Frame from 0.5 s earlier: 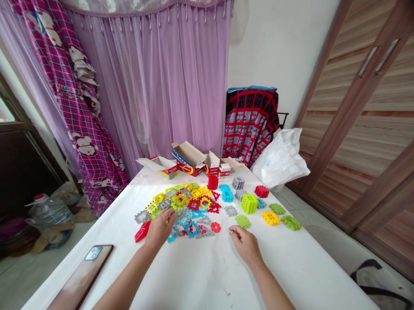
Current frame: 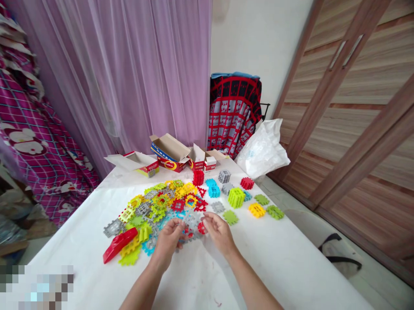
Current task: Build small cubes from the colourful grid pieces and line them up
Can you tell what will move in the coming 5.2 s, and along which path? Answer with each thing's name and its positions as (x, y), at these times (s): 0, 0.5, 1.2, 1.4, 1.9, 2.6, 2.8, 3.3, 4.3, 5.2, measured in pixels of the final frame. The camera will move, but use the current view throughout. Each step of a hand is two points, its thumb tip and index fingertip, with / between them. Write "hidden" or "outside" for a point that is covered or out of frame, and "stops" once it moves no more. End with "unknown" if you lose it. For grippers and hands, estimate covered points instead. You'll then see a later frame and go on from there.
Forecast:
grey square grid piece: (191, 221) (195, 227) (191, 233) (195, 236) (219, 205) (218, 206) stops
left hand: (187, 221)/(183, 225) (191, 227)/(190, 233) (189, 230)/(187, 238) (193, 233)/(189, 239) (189, 228)/(190, 234) (191, 231)/(191, 236) (191, 231)/(191, 236) (191, 233)/(191, 235) (191, 234)/(191, 236) (186, 229)/(188, 235)
right hand: (203, 220)/(202, 216) (202, 223)/(200, 221) (196, 247)/(192, 225) (196, 247)/(191, 225) (225, 211)/(218, 200) (223, 212)/(217, 203) (226, 212)/(217, 202) (224, 213)/(216, 206) (222, 212)/(216, 204) (218, 206)/(213, 201)

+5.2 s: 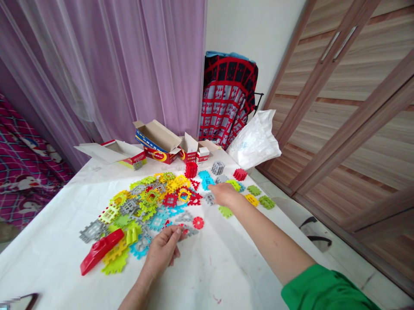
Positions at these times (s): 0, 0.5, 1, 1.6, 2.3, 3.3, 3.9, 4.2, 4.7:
grey square frame piece: hidden hidden hidden hidden (186, 225) (184, 228) (172, 231) stops
left hand: (181, 228)/(182, 232) (168, 238)/(174, 239) (145, 243)/(146, 242) (140, 220)/(143, 219) (182, 221)/(178, 224) (138, 231)/(142, 225) (161, 235)/(161, 226) (168, 236)/(165, 230) (168, 234)/(165, 230)
right hand: (213, 200)/(207, 194) (195, 221)/(191, 223) (196, 220)/(193, 222) (194, 221)/(191, 223) (197, 216)/(191, 221) (180, 236)/(177, 222) (181, 239)/(175, 219) (178, 241)/(173, 220) (178, 242)/(172, 227)

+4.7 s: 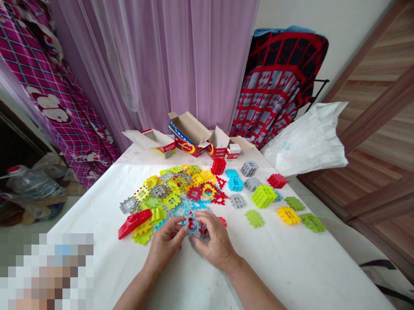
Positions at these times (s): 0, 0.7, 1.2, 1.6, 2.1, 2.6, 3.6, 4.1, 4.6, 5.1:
grey square frame piece: (193, 225) (187, 220) (187, 219) (193, 224) (195, 223) (186, 223) (192, 228) (194, 234) (268, 221) (268, 222)
left hand: (190, 225)/(187, 220) (181, 220)/(177, 214) (181, 218)/(177, 213) (188, 225)/(185, 219) (190, 225)/(188, 221) (181, 216)/(178, 214) (189, 226)/(190, 216) (193, 230)/(189, 213) (190, 227)/(187, 214) (195, 231)/(191, 219)
right hand: (198, 235)/(195, 219) (199, 233)/(196, 219) (201, 230)/(197, 217) (197, 236)/(196, 214) (200, 233)/(198, 213) (196, 235)/(191, 228) (200, 234)/(198, 223) (199, 241)/(189, 224) (267, 237)/(257, 217) (281, 238)/(274, 224)

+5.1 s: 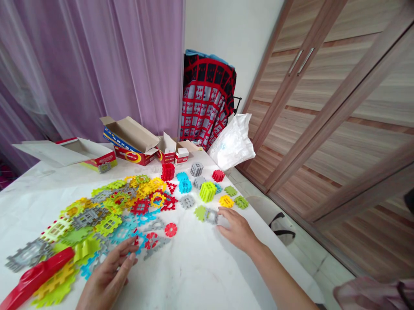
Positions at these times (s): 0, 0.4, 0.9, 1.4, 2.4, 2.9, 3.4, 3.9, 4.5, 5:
grey square frame piece: (212, 216) (212, 218) (201, 212) (187, 202) (185, 203) (185, 203) (184, 204) (184, 204) (187, 203) (187, 203)
left hand: (135, 255)/(136, 241) (134, 257)/(135, 241) (134, 255)/(134, 240) (132, 253)/(134, 238) (130, 253)/(132, 239) (129, 254)/(130, 240) (129, 255)/(131, 239) (128, 255)/(130, 240) (112, 251)/(113, 241) (106, 258)/(109, 245)
right hand: (222, 226)/(217, 215) (215, 228)/(211, 213) (207, 220)/(197, 205) (195, 204)/(183, 201) (192, 206)/(179, 201) (192, 206)/(180, 200) (183, 212)/(181, 197) (185, 210)/(182, 200) (168, 216)/(161, 217) (158, 237)/(151, 239)

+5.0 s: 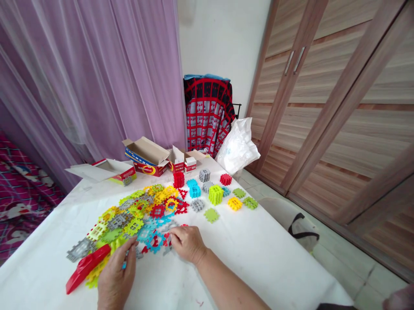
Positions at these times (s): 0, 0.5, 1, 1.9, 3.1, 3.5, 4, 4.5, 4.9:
grey square lattice piece: (120, 220) (120, 220) (120, 220) hidden (165, 227) (169, 228) (189, 210) (198, 205) (198, 204)
left hand: (135, 249)/(136, 241) (131, 256)/(132, 249) (123, 251)/(122, 247) (111, 235)/(115, 225) (158, 226)/(155, 228) (161, 225)/(159, 227) (157, 227)/(154, 224) (152, 232)/(150, 227) (151, 232)/(151, 228)
right hand: (174, 236)/(169, 238) (174, 234)/(170, 236) (178, 230)/(171, 231) (179, 229)/(174, 231) (173, 235)/(174, 217) (173, 235)/(172, 219) (188, 217)/(190, 208) (200, 208)/(204, 205) (200, 209)/(203, 205)

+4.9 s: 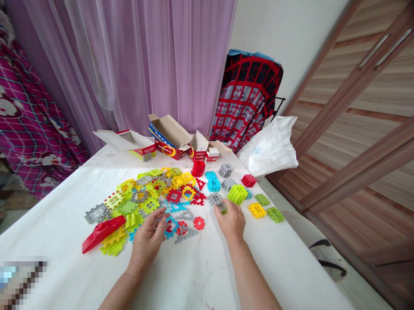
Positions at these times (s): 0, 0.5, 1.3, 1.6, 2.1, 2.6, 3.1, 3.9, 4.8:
left hand: (169, 218)/(166, 210) (167, 217)/(164, 209) (167, 216)/(163, 209) (165, 217)/(162, 209) (166, 216)/(163, 210) (167, 217)/(164, 210) (166, 216)/(163, 209) (142, 208)/(141, 202) (101, 208)/(105, 200)
right hand: (218, 205)/(221, 201) (218, 206)/(221, 203) (218, 206)/(220, 202) (218, 207)/(220, 202) (218, 207)/(220, 202) (218, 207)/(220, 202) (218, 206)/(220, 202) (222, 205)/(219, 204) (215, 209)/(212, 207)

